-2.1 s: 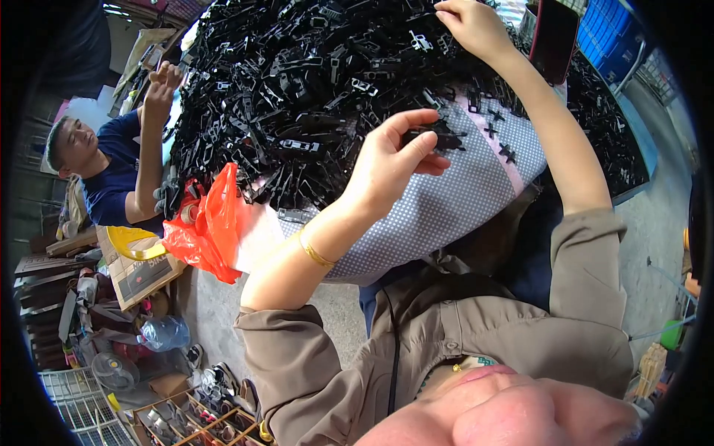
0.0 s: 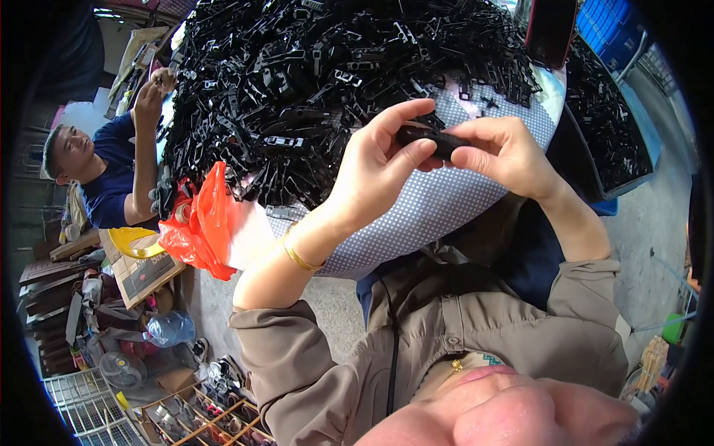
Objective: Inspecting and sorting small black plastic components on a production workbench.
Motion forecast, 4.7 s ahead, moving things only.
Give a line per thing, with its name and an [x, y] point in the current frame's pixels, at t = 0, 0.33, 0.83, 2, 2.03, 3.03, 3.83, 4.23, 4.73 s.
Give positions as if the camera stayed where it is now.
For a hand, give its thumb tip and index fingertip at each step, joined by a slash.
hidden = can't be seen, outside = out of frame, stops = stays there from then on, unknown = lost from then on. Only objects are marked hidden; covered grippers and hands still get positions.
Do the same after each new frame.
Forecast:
black plastic clip body: [433, 142] [463, 161] hidden hidden hidden hidden hidden hidden hidden
black plastic clip body: hidden hidden hidden [445, 153] [446, 156] [433, 175] [429, 178] [420, 172] [423, 156]
small black slotted plastic frame: hidden hidden hidden hidden hidden [447, 145] [427, 147] [426, 141] [423, 142]
left hand: [428, 141]/[423, 103] [453, 169]/[450, 111] [297, 116]/[294, 100] [432, 156]/[436, 147] [433, 157]/[438, 148] [427, 156]/[417, 155] [426, 162]/[418, 147] [414, 158]/[411, 150] [412, 152]/[409, 145]
right hand: [458, 156]/[445, 133] [487, 169]/[473, 157] [456, 123]/[453, 107] [485, 106]/[492, 99] [484, 108]/[491, 101] [455, 139]/[457, 133] [445, 152]/[431, 136] [444, 150]/[435, 136] [438, 154]/[437, 145]

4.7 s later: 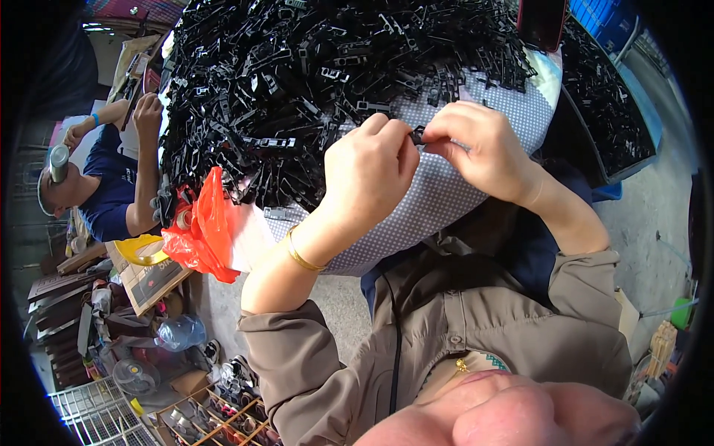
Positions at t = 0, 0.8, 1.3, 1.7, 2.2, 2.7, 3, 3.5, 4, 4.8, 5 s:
black plastic clip body: [418, 149] [420, 121] [409, 125] [406, 113] [403, 103] [412, 115] [408, 124] [450, 126] hidden hidden hidden
black plastic clip body: hidden hidden hidden hidden hidden hidden hidden hidden hidden [386, 97] [409, 116]
left hand: [407, 145]/[403, 138] [398, 111]/[412, 104] [412, 123]/[408, 104] [395, 111]/[396, 96] [372, 100]/[392, 88] [394, 114]/[404, 99] [412, 126]/[402, 101] [402, 107]/[394, 71] [281, 87]/[260, 80] [392, 115]/[391, 89] [413, 130]/[407, 110]
right hand: [433, 146]/[432, 137] [450, 125]/[449, 109] [439, 139]/[434, 122] [410, 4]/outside [406, 46]/[392, 30] [448, 126]/[429, 105] [442, 134]/[423, 113] [474, 142]/[462, 119] [457, 95]/[458, 72] [474, 110]/[461, 97] [474, 107]/[455, 67]

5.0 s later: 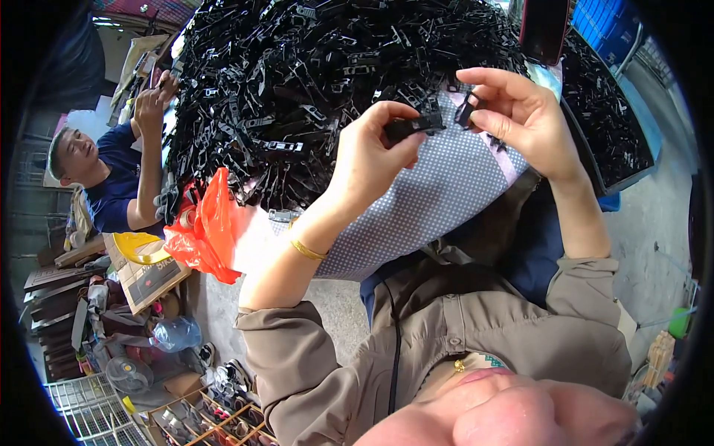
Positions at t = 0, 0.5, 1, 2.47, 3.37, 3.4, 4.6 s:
black plastic clip body: [414, 125] [418, 133] [426, 133] [426, 132] hidden hidden hidden
small black slotted plastic frame: [465, 109] [438, 127] hidden hidden hidden hidden hidden
left hand: [418, 138]/[412, 119] [422, 142]/[420, 117] [419, 126]/[420, 101] [422, 131]/[419, 109] [296, 94]/[314, 66] [295, 95]/[311, 68] [416, 150]/[425, 117]
right hand: [476, 116]/[459, 78] [442, 138]/[438, 109] [436, 159]/[430, 122] [442, 150]/[437, 125] [487, 185]/[474, 169] [478, 172]/[466, 156] [462, 140]/[450, 112]

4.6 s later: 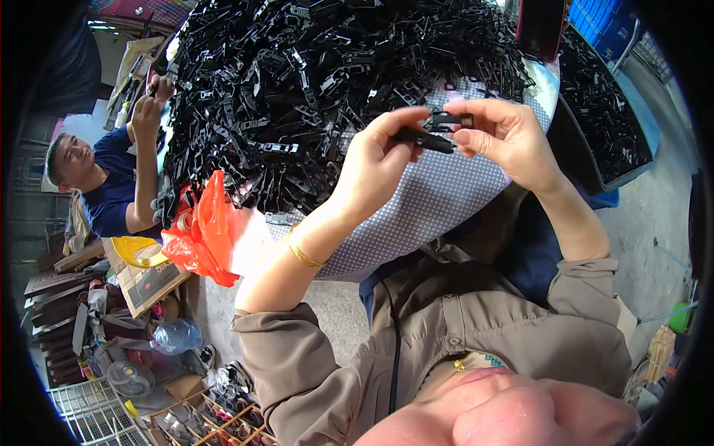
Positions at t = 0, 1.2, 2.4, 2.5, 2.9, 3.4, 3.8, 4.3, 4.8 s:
black plastic clip body: [425, 139] [424, 144] [423, 122] [425, 124] [423, 131] [435, 138] hidden hidden hidden
left hand: [411, 149]/[420, 115] [426, 141]/[419, 105] [397, 119]/[414, 104] [403, 121]/[416, 104] [421, 132]/[413, 107] [432, 147]/[424, 99] [314, 97]/[287, 99] [331, 112]/[317, 103] [401, 121]/[398, 94]
right hand: [457, 139]/[445, 110] [434, 172]/[425, 131] [440, 109]/[434, 95] [433, 114]/[435, 104] [427, 124]/[439, 117] [452, 149]/[440, 127] [478, 184]/[469, 168] [449, 140]/[440, 121] [452, 142]/[449, 125]

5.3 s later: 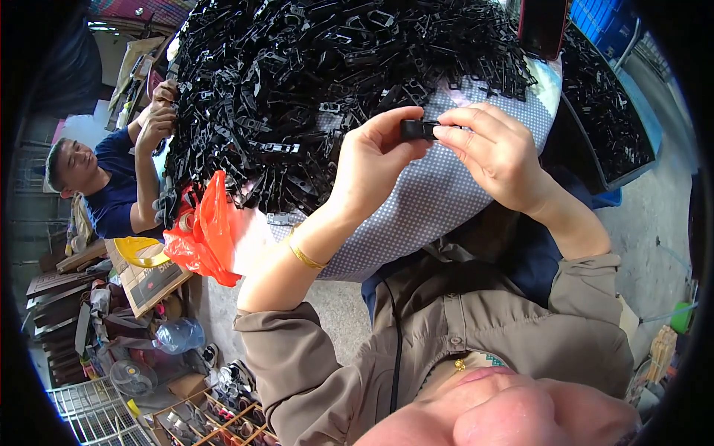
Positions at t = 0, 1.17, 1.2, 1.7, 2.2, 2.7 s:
black plastic clip body: [418, 130] [457, 156] [452, 155] [425, 118] [424, 131] [441, 126]
left hand: [423, 147]/[417, 113] [441, 149]/[453, 135] [439, 148]/[452, 135] [399, 118]/[413, 100] [419, 135]/[414, 108] [414, 129]/[428, 108]
right hand: [453, 145]/[445, 132] [375, 12]/outside [373, 10]/outside [447, 123]/[436, 90] [447, 145]/[439, 121] [460, 140]/[453, 107]

